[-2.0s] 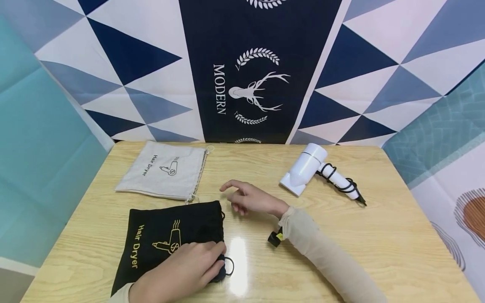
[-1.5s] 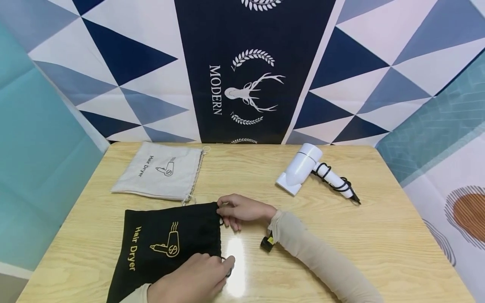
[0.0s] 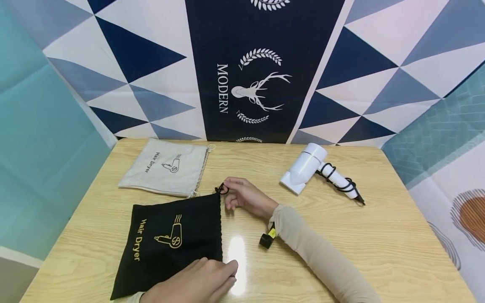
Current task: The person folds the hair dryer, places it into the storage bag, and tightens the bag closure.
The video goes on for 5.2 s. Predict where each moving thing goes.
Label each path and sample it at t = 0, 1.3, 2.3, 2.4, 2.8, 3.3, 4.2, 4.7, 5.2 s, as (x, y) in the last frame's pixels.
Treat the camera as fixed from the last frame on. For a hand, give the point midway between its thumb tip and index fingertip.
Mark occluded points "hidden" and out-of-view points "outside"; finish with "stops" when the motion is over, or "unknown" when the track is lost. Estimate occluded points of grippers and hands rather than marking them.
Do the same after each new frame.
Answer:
black drawstring bag: (173, 241) (172, 232) (172, 226) (173, 227) (181, 221) (176, 231) (172, 232) (167, 232) (147, 235)
left hand: (241, 281) (171, 221) (139, 258) (147, 255) (190, 237) (187, 207) (216, 213) (217, 221) (196, 224)
right hand: (230, 188) (244, 175) (254, 168) (253, 169) (248, 175) (210, 202) (212, 216) (226, 225) (256, 196)

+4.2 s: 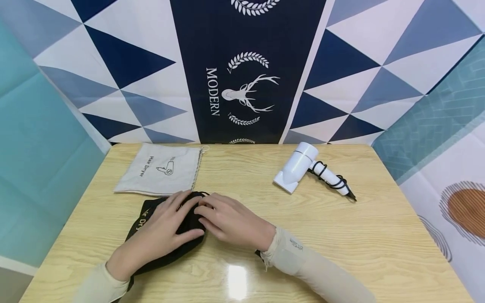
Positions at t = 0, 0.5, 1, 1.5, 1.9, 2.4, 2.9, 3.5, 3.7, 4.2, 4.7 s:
black drawstring bag: (165, 234) (161, 234) (142, 237) (127, 236) (121, 235) stops
left hand: (209, 214) (210, 221) (189, 225) (175, 226) (169, 226) (195, 200) (253, 181) (295, 155) (301, 153) (303, 161) (304, 154)
right hand: (204, 217) (218, 225) (247, 196) (318, 153) (337, 157) (328, 167) (326, 169) (323, 167) (322, 167) (322, 167) (322, 163)

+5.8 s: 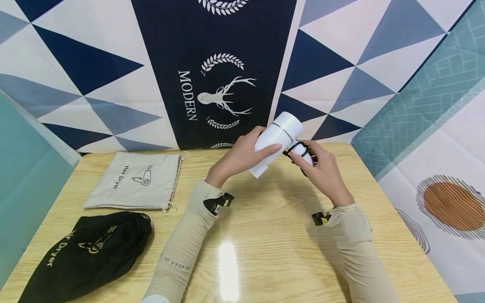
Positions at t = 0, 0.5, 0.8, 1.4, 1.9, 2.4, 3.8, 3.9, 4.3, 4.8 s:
white folding hair dryer: (283, 141) (284, 144) (283, 144) (281, 140) (281, 141) (277, 143) (247, 166) (247, 167) stops
left hand: (282, 139) (283, 142) (282, 142) (279, 139) (280, 140) (275, 141) (244, 161) (243, 163) stops
right hand: (303, 149) (300, 155) (298, 150) (301, 147) (306, 147) (302, 150) (281, 168) stops

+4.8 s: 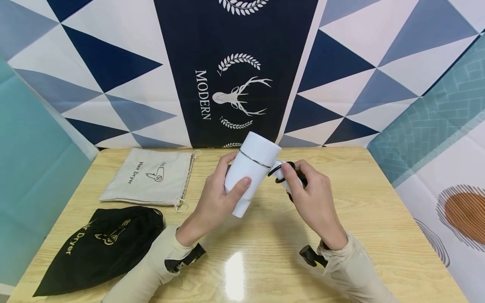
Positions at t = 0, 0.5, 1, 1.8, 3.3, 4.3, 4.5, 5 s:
white folding hair dryer: (258, 171) (259, 174) (257, 171) (242, 168) (249, 180) (251, 182) stops
left hand: (255, 166) (254, 169) (253, 164) (236, 157) (250, 167) (251, 169) stops
right hand: (293, 173) (295, 169) (287, 171) (293, 174) (281, 173) stops

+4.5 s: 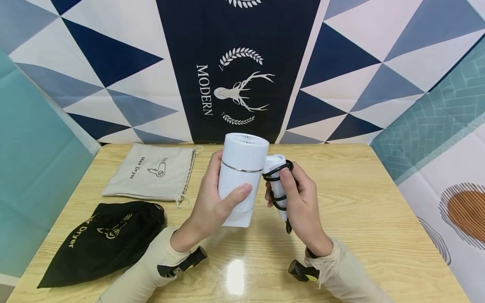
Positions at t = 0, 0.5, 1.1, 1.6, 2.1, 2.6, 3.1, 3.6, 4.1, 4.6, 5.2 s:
white folding hair dryer: (253, 179) (254, 181) (256, 188) (256, 185) (247, 179) (221, 162) (224, 163) (224, 166) (232, 162) stops
left hand: (253, 167) (255, 169) (259, 176) (258, 172) (248, 163) (219, 145) (223, 146) (223, 152) (212, 152) (199, 163) (196, 163)
right hand: (285, 172) (286, 172) (287, 172) (284, 170) (276, 168) (256, 178) (254, 181) (254, 180) (265, 173) stops

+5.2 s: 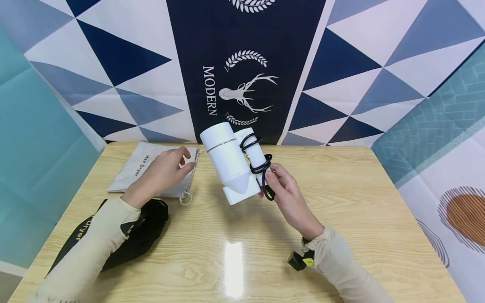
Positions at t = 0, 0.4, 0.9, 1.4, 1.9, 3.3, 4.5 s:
white folding hair dryer: (237, 162) (237, 164) (235, 167) (232, 171) (230, 175) (218, 192) (210, 202)
light gray drawstring bag: (152, 168) (152, 168) (154, 169) (152, 170) (154, 170) (163, 173) (173, 175)
left hand: (200, 161) (200, 163) (197, 175) (190, 172) (186, 163) (196, 170) (205, 179)
right hand: (270, 169) (271, 170) (268, 172) (265, 173) (262, 175) (247, 187) (234, 191)

